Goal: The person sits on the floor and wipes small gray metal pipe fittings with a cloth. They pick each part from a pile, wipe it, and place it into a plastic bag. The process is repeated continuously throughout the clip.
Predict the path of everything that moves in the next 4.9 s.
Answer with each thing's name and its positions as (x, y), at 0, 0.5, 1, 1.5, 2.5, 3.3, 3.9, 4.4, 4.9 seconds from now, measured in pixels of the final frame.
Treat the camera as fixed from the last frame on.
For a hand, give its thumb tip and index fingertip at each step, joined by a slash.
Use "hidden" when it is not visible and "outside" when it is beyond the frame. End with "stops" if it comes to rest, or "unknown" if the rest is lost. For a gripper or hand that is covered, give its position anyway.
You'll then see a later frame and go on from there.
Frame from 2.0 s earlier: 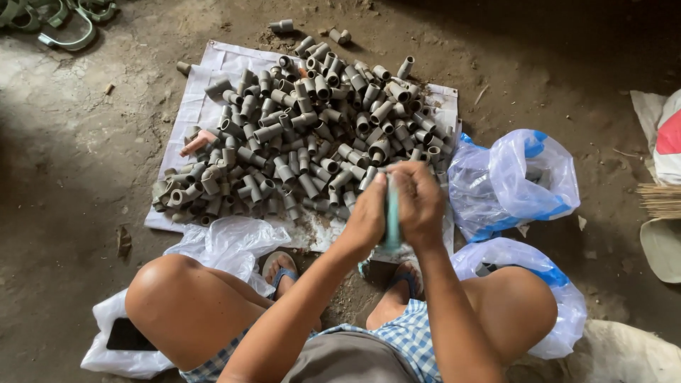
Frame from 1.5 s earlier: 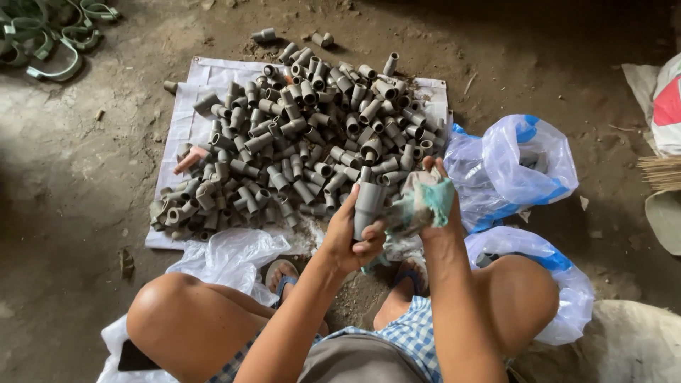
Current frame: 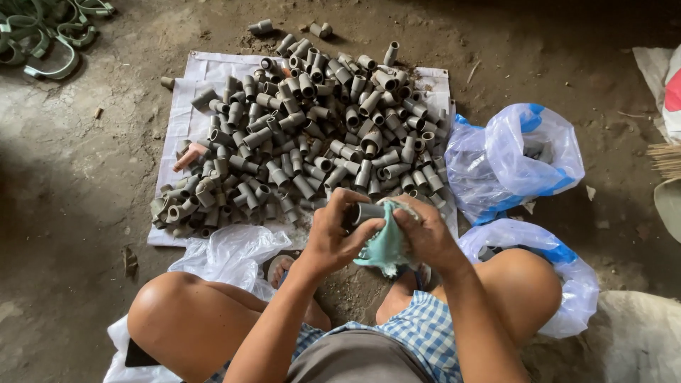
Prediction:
teal wiping cloth: (387, 240) (421, 255) (420, 235) (397, 274) (374, 263) (384, 246) (400, 232) (402, 251) (388, 244)
gray reducer pipe fitting: (365, 214) (389, 249) (382, 252) (351, 214) (348, 204) (375, 233) (394, 253) (413, 198) (442, 211)
left hand: (387, 223)/(373, 202) (420, 249)/(428, 232) (419, 244)/(423, 219) (334, 186)/(357, 180) (373, 196)/(373, 156) (377, 198)/(399, 178) (431, 263)/(415, 238) (393, 232)/(397, 217) (360, 237)/(363, 248)
right hand: (391, 214)/(381, 219) (384, 244)/(400, 204) (376, 245)/(392, 200) (371, 257)/(389, 196) (373, 236)/(365, 185) (382, 200)/(384, 201) (376, 209)/(356, 211) (431, 204)/(398, 195) (450, 204)/(435, 207)

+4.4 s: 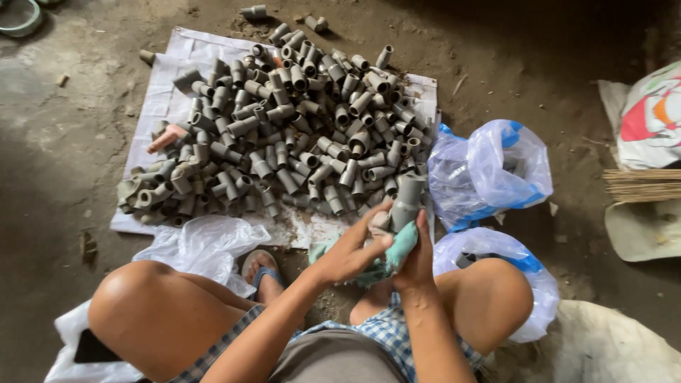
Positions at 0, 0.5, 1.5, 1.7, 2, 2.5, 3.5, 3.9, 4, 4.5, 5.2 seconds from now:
teal wiping cloth: (392, 253) (376, 246) (365, 256) (362, 242) (359, 261) (345, 224) (355, 254) (349, 235) (349, 238) (368, 254) (340, 285)
gray reducer pipe fitting: (406, 202) (431, 217) (409, 254) (411, 239) (405, 240) (395, 225) (398, 261) (397, 248) (399, 259) (415, 218) (379, 236)
left hand: (387, 233)/(390, 219) (351, 237)/(353, 248) (375, 320)/(389, 290) (394, 293)/(389, 263) (361, 288)/(397, 289) (383, 265)/(359, 272) (373, 314)/(341, 300) (373, 270)/(371, 273) (373, 276)/(369, 275) (390, 265)/(393, 270) (342, 287)/(374, 264)
right hand: (423, 209)/(391, 198) (439, 211)/(424, 212) (400, 278)/(411, 238) (402, 245)/(410, 233) (405, 243)/(406, 232) (407, 209)/(390, 207) (394, 271)/(393, 248) (383, 262)/(385, 229) (392, 262)/(386, 247) (426, 237)/(413, 201) (385, 251)/(369, 231)

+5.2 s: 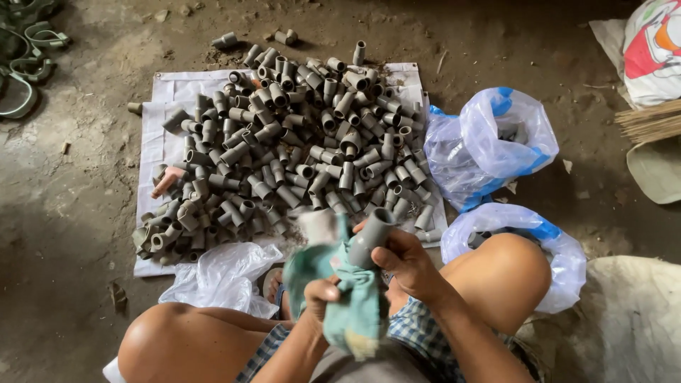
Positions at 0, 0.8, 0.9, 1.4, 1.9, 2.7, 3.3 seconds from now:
teal wiping cloth: (343, 293) (364, 259) (363, 253) (338, 254) (317, 253) (390, 250) (363, 275)
gray reducer pipe fitting: (369, 238) (464, 205) (475, 203) (577, 185) (558, 118) hidden hidden
left hand: (345, 295)/(374, 266) (383, 294)/(380, 291) (380, 285)/(382, 277) (353, 278)/(341, 254) (332, 289)/(320, 273) (371, 256)/(363, 276) (398, 270)/(387, 270)
right hand: (376, 253)/(360, 235) (486, 192)/(457, 205) (497, 190)/(463, 205) (589, 178)/(548, 181) (577, 115)/(539, 133) (418, 256)/(428, 259) (408, 269)/(387, 258)

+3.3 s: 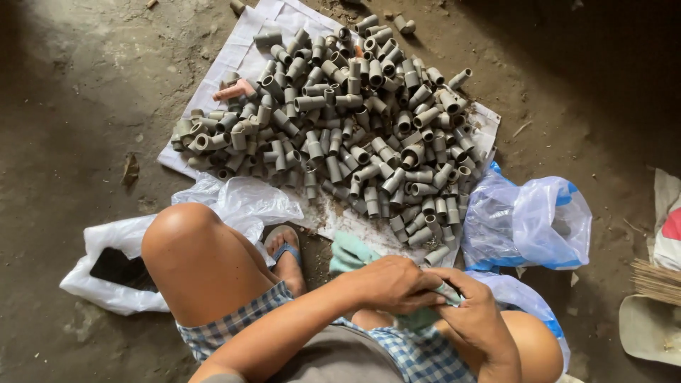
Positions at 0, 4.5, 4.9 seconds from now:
teal wiping cloth: (396, 283) (539, 291) (536, 291)
left hand: (441, 299)/(423, 291) (378, 149)/(372, 147) (374, 149)/(375, 150)
right hand: (438, 300)/(425, 280) (591, 295)/(594, 287) (596, 302)/(573, 287)

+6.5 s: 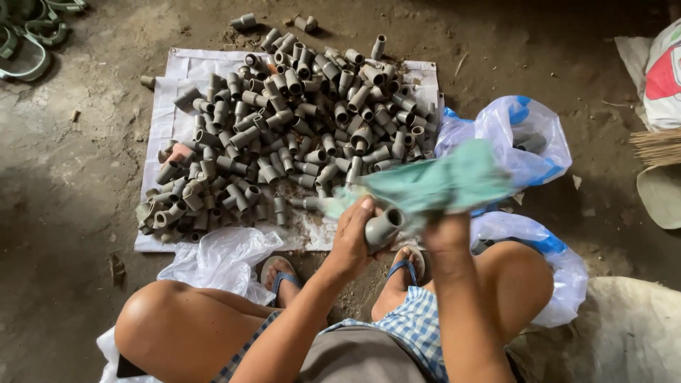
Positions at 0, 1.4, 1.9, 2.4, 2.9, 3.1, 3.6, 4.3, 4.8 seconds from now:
teal wiping cloth: (442, 183) (415, 191) (419, 193) (392, 182) (387, 185) (393, 202) (375, 189) (476, 190) (409, 145)
gray reducer pipe fitting: (382, 228) (399, 206) (400, 217) (401, 224) (406, 224) (396, 216) (375, 200) (351, 181) (302, 134)
left hand: (365, 199)/(381, 217) (379, 206)/(373, 182) (373, 193)/(372, 214) (391, 198)/(384, 222) (385, 199)/(373, 217) (366, 159)/(363, 184) (341, 158)/(349, 175) (324, 145)/(333, 169) (267, 92)/(273, 126)
right hand: (395, 194)/(411, 179) (404, 199)/(403, 197) (450, 195)/(433, 210) (408, 210)/(407, 193) (382, 213)/(392, 194) (386, 211)/(400, 193) (364, 218)/(388, 192) (538, 181)/(523, 170) (482, 98)/(470, 86)

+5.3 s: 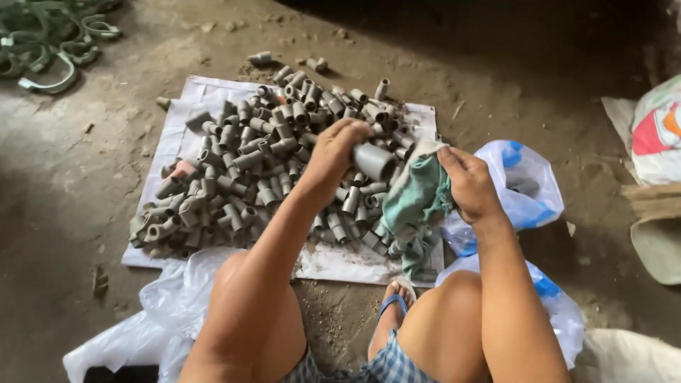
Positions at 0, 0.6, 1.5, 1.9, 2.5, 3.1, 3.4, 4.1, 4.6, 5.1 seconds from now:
teal wiping cloth: (417, 202) (400, 188) (353, 211) (352, 207) (371, 185) (374, 189) (367, 196) (357, 193) (353, 191) (348, 194)
gray reducer pipe fitting: (372, 161) (385, 163) (351, 160) (353, 149) (331, 126) (350, 187) (353, 198) (341, 187) (345, 179) (354, 160)
left hand: (361, 125)/(370, 132) (374, 130)/(383, 137) (332, 137)/(343, 151) (326, 114)/(337, 140) (307, 104)/(324, 121) (353, 148)/(363, 147) (360, 159)/(369, 158) (340, 152)/(347, 151) (342, 139)/(349, 140) (333, 140)/(349, 144)
right hand: (443, 153)/(432, 161) (437, 140)/(421, 148) (343, 175)/(348, 173) (339, 168)/(347, 160) (381, 152)/(391, 137) (394, 144)/(389, 133) (387, 143)/(384, 132) (375, 149)/(374, 140) (372, 157)/(369, 156) (355, 169)/(360, 140)

